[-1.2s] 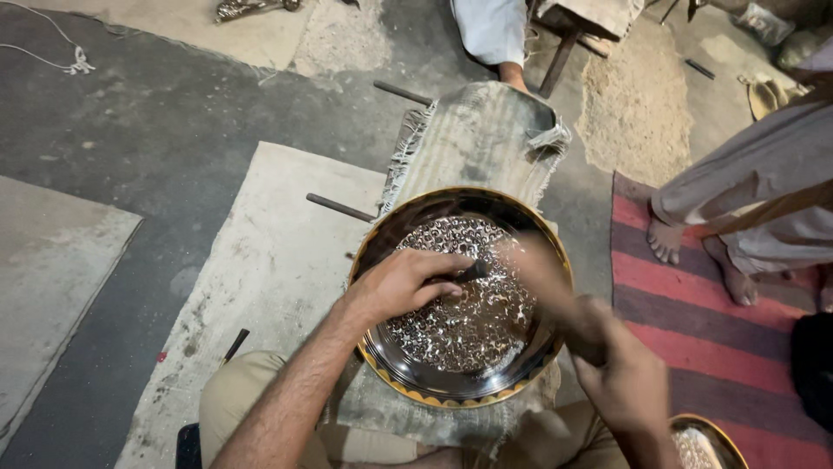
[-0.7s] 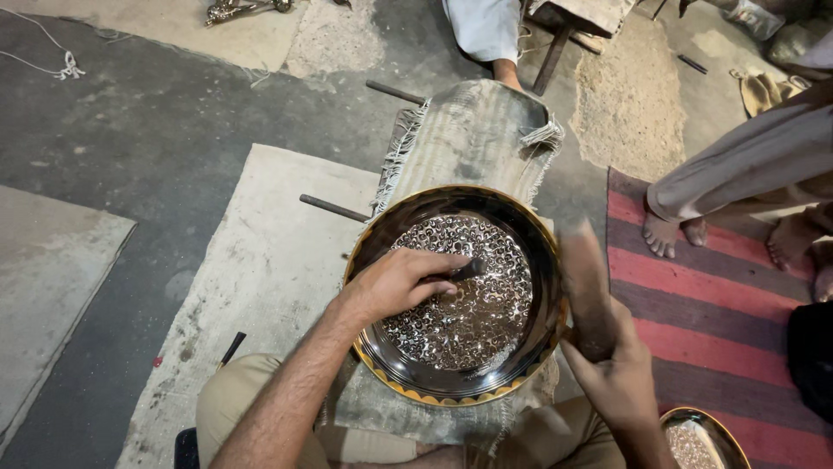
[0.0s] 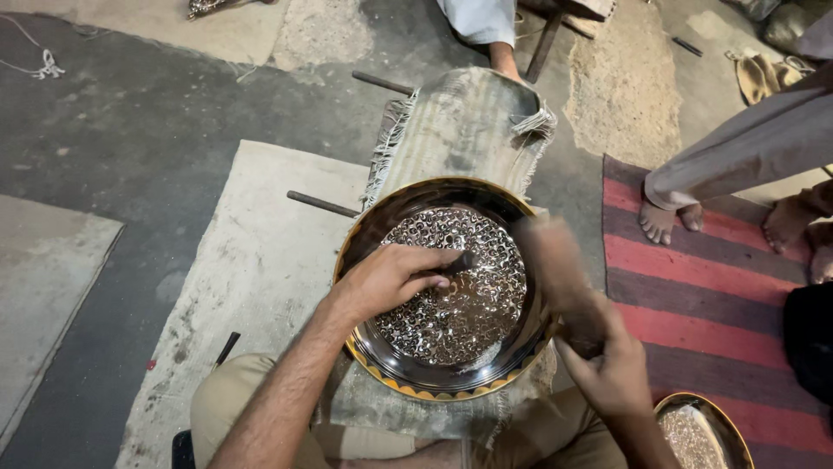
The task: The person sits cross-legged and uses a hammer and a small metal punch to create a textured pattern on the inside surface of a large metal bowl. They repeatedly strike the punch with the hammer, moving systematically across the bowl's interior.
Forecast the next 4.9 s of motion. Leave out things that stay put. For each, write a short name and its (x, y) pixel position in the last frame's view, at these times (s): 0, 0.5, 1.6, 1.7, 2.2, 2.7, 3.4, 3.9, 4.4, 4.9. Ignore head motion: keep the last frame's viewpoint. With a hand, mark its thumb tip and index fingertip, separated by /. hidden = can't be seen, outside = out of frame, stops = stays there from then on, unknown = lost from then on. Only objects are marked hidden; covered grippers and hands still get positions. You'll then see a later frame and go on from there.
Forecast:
wooden mallet stick: (566, 289) (557, 290) (559, 239) (540, 228) (535, 235) (545, 247) (597, 240) (566, 229) (535, 241) (539, 276)
small dark metal punch: (457, 264) (456, 260) (421, 257) (421, 253) (423, 252) (421, 258) (431, 248) (436, 247) (407, 225) (451, 259)
left hand: (448, 285)/(461, 255) (445, 279)/(456, 247) (426, 269)/(421, 245) (423, 270)/(416, 238) (423, 271)/(418, 234) (424, 269)/(425, 239) (432, 266)/(427, 228) (439, 266)/(433, 231) (423, 253)/(409, 216) (445, 284)/(454, 248)
right hand: (565, 342)/(585, 288) (576, 331)/(589, 280) (571, 256)/(546, 198) (568, 259)/(538, 198) (566, 265)/(540, 206) (575, 271)/(540, 212) (617, 263)/(584, 205) (592, 269)/(574, 208) (548, 287)/(559, 236) (546, 326)/(577, 269)

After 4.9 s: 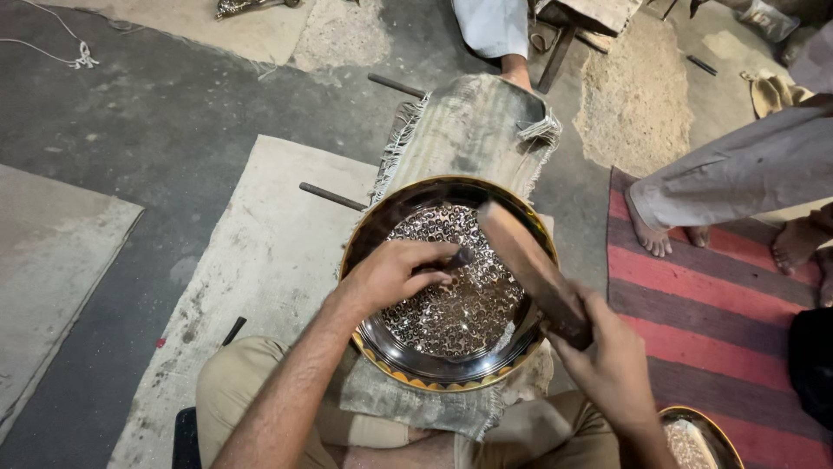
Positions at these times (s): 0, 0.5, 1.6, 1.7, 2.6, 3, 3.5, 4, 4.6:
wooden mallet stick: (540, 280) (538, 277) (543, 293) (564, 292) (553, 294) (576, 322) (612, 324) (558, 292) (546, 307)
small dark metal punch: (456, 259) (456, 255) (458, 263) (461, 261) (461, 259) (467, 255) (475, 263) stops
left hand: (448, 282)/(459, 249) (450, 279)/(456, 242) (451, 282)/(461, 253) (452, 283)/(462, 252) (455, 279)/(466, 246) (457, 277)/(475, 245) (458, 280)/(477, 250) stops
right hand: (545, 329)/(578, 275) (558, 319)/(573, 268) (563, 337)/(576, 285) (558, 335)/(583, 283) (570, 337)/(596, 283) (574, 368)/(604, 321) (561, 350)/(597, 326) (553, 337)/(588, 288) (557, 350)/(590, 309)

